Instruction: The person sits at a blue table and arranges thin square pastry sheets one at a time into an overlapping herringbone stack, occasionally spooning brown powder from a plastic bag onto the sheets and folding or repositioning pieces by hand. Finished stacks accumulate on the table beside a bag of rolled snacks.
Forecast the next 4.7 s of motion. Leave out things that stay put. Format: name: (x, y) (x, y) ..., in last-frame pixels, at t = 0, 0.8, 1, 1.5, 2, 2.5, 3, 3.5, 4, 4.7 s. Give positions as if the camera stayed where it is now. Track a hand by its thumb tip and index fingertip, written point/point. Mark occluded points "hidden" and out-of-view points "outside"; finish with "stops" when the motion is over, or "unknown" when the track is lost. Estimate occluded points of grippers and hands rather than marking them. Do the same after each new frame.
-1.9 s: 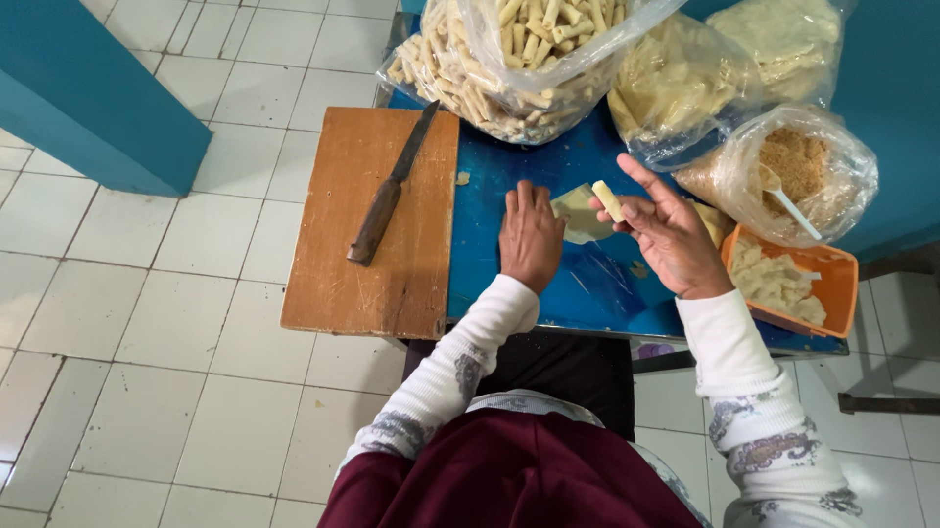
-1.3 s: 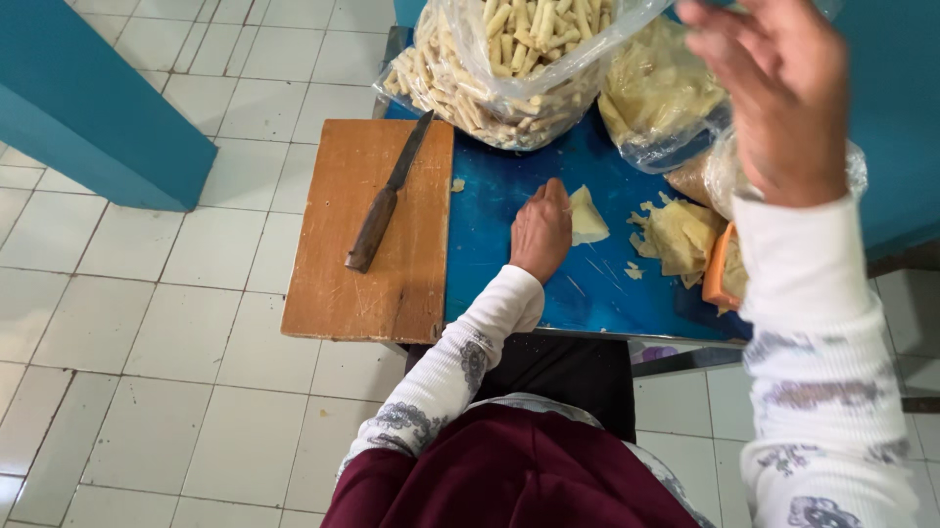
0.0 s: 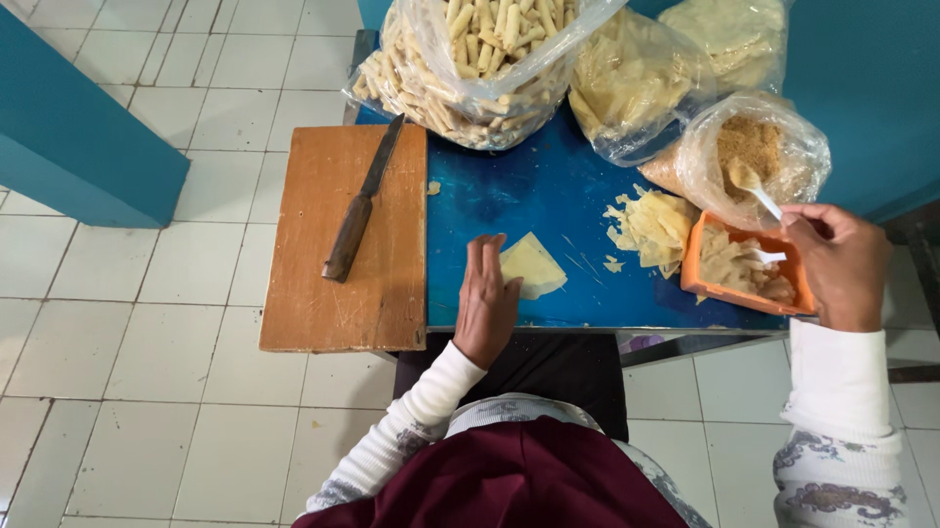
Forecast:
white plastic spoon: (759, 192) (574, 274) (559, 274) (572, 280) (762, 189) (772, 193) (556, 271) (629, 228) (781, 161) (739, 187)
left hand: (513, 281)/(501, 237) (509, 281)/(495, 244) (509, 284)/(494, 247) (508, 282)/(501, 248) (506, 283)/(500, 248) (504, 282)/(498, 247) (506, 281)/(498, 248) (505, 278)/(501, 247) (515, 303)/(496, 245) (514, 268)/(494, 249)
right hand: (788, 217)/(788, 206) (610, 286)/(604, 277) (593, 285)/(592, 279) (603, 294)/(607, 286) (802, 207)/(798, 211) (811, 214)/(808, 210) (591, 275)/(590, 269) (674, 250)/(677, 250) (821, 190)/(812, 178) (595, 308)/(551, 274)

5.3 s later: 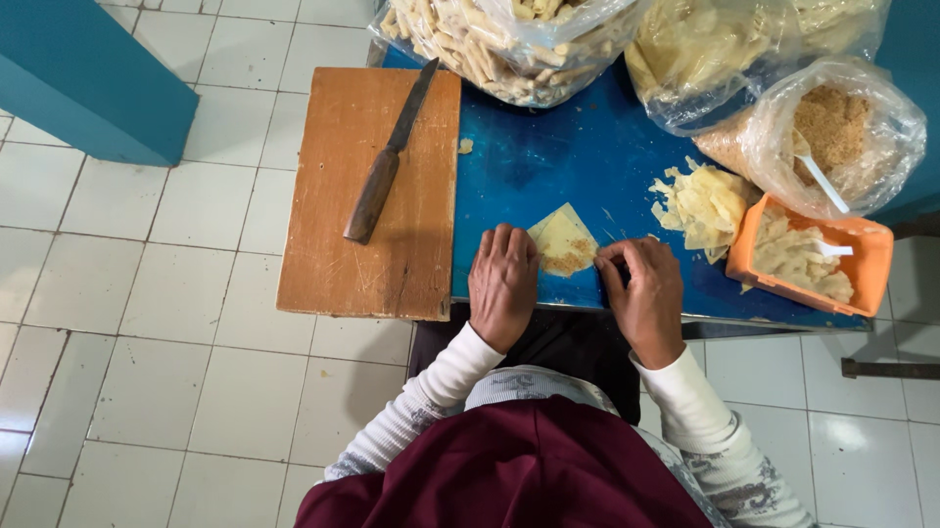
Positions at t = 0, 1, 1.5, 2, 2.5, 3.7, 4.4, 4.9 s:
thin pastry wrapper: (562, 241) (563, 236) (570, 232) (566, 232) (565, 225) (557, 223) (558, 211) (596, 191)
left hand: (533, 252)/(525, 253) (566, 285)/(562, 246) (552, 242)/(559, 239) (556, 251)/(554, 246) (552, 243)/(552, 239) (552, 275)/(558, 244) (562, 283)/(561, 248) (560, 286)/(564, 250)
right hand: (599, 258)/(606, 257) (588, 256)/(587, 248) (585, 244)/(585, 240) (574, 257)/(572, 245) (573, 244)/(573, 237) (593, 241)/(567, 205) (576, 209)/(568, 159) (604, 185)/(604, 138)

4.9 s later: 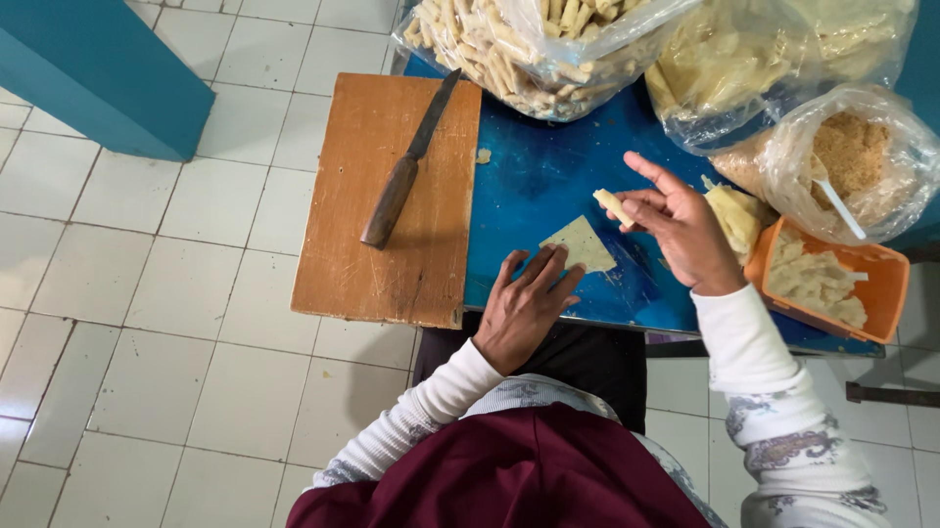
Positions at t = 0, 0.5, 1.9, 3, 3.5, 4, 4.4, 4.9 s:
white plastic spoon: (834, 199) hidden (828, 199) (808, 208) (598, 247) (600, 253) (890, 173) (837, 215)
left hand: (574, 301)/(580, 266) (558, 321)/(539, 259) (667, 261)/(687, 250) (548, 253)/(553, 243) (553, 249)/(551, 225) (558, 247)/(555, 224) (565, 270)/(567, 237) (564, 258)/(569, 240)
right hand: (623, 201)/(624, 154) outside (866, 230)/(868, 229) (864, 234)/(856, 225) (634, 252)/(636, 249) (640, 260)/(641, 258) (917, 218)/(909, 209) (612, 294)/(605, 279)

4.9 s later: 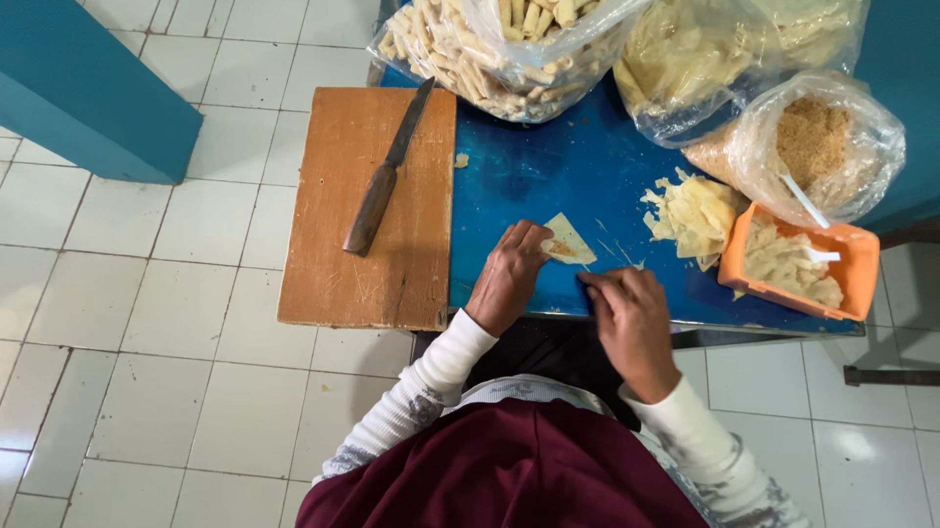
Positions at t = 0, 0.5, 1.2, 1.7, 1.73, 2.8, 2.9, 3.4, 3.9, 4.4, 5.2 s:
thin pastry wrapper: (566, 242) (559, 237) (558, 232) (562, 230) (562, 231) (558, 227) (556, 229) (551, 208) (548, 206) (563, 210) hidden
left hand: (544, 254)/(547, 236) (544, 256)/(550, 244) (544, 240)/(551, 232) (543, 239)/(550, 233) (544, 239)/(550, 234) (550, 233)/(545, 231) (552, 237)/(545, 227) (539, 255)/(539, 228) (567, 316)/(559, 261) (571, 358)/(579, 289) (687, 302)/(667, 230)
right hand: (592, 286)/(584, 272) (563, 269)/(573, 243) (569, 244)/(567, 235) (562, 251)/(565, 241) (562, 250)/(564, 240) (568, 246)/(567, 234) (572, 248)/(566, 230) (593, 219)/(558, 181) (560, 212)/(552, 169) (582, 209)/(576, 166) (699, 205)/(697, 193)

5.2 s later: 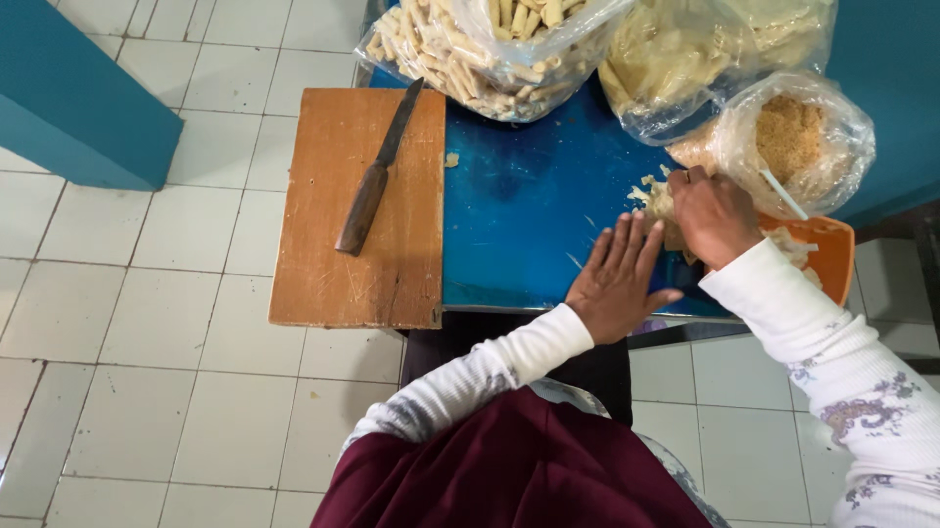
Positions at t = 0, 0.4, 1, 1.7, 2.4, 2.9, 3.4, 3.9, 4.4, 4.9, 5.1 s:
clump of torn pastry scraps: (665, 205) (681, 201) (625, 216) (594, 228) (600, 258) hidden hidden hidden hidden hidden hidden
left hand: (677, 293)/(656, 224) (632, 228)/(636, 206) (582, 213)/(605, 221) (593, 226)/(589, 214) (532, 236)/(530, 205) (621, 269)/(609, 214) (557, 209)/(537, 156) (517, 248)/(516, 196) (535, 239)/(546, 222) (549, 255)/(545, 237) (548, 252)/(546, 232)
right hand: (685, 199)/(682, 188) (689, 186)/(692, 173) (652, 195)/(646, 194) (611, 237)/(612, 199) (616, 249)/(611, 241) (646, 218)/(630, 193) (538, 322)/(540, 254) (482, 229)/(479, 168) (605, 213)/(631, 181) (663, 123)/(665, 125) (648, 71)/(640, 65)

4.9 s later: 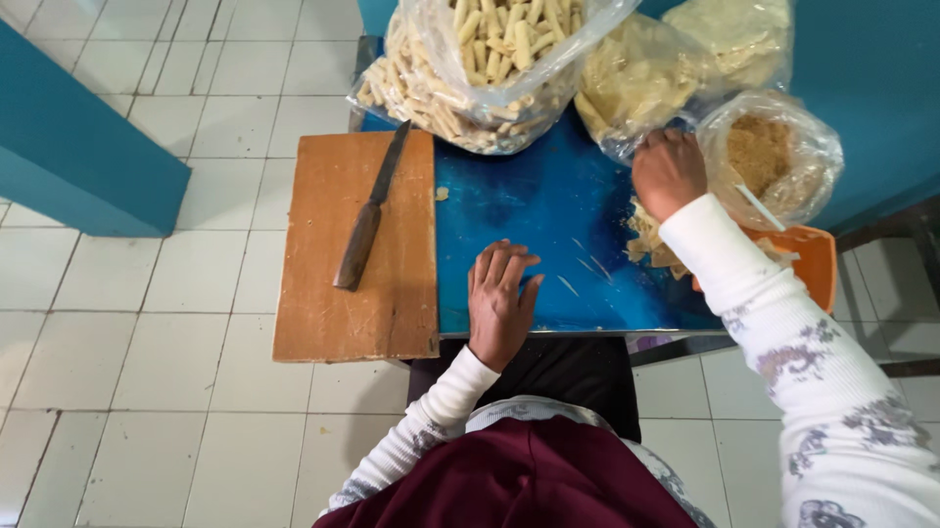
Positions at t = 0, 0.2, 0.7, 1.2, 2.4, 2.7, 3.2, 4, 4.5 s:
stack of pale yellow pastry sheets: hidden hidden hidden (638, 106) (618, 106) (615, 108) (657, 96) (593, 244) (529, 271)
left hand: (538, 278)/(533, 261) (537, 275)/(534, 256) (538, 274)/(536, 257) (538, 279)/(536, 264) (543, 279)/(542, 267) (543, 279)/(542, 267) (539, 278)/(538, 266) (563, 270)/(535, 225) (522, 266)/(517, 261)
right hand: (641, 145)/(644, 146) (621, 99)/(613, 93) (617, 94)/(634, 66) (645, 79)/(669, 62) (585, 130)/(602, 86) (575, 126)/(590, 95) (667, 67)/(670, 53) (607, 223)/(601, 203) (616, 121)/(629, 119)

